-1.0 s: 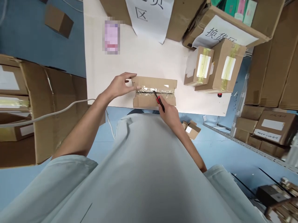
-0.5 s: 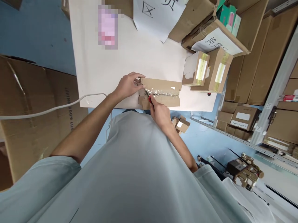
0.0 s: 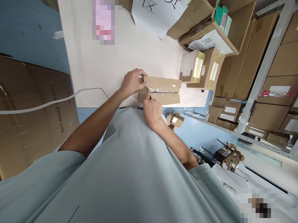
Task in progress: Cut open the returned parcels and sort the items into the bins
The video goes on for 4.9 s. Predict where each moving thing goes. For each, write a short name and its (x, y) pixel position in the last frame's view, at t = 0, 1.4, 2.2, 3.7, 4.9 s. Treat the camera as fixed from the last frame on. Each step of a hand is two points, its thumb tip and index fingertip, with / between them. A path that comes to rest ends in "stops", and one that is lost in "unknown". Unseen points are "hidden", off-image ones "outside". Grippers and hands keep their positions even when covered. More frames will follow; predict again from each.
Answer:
long taped cardboard parcel: (160, 91) (161, 93) (164, 93) (158, 88) (157, 76)
red and black utility knife: (150, 97) (148, 99) (184, 95) (178, 96) (178, 96)
left hand: (146, 84)/(147, 79) (146, 86)/(147, 81) (154, 94)/(158, 77) (154, 75)/(157, 67) (153, 73)/(155, 64)
right hand: (149, 105)/(149, 89) (154, 102)/(151, 93) (185, 99)/(186, 91) (167, 100)/(170, 91) (161, 87)/(159, 85)

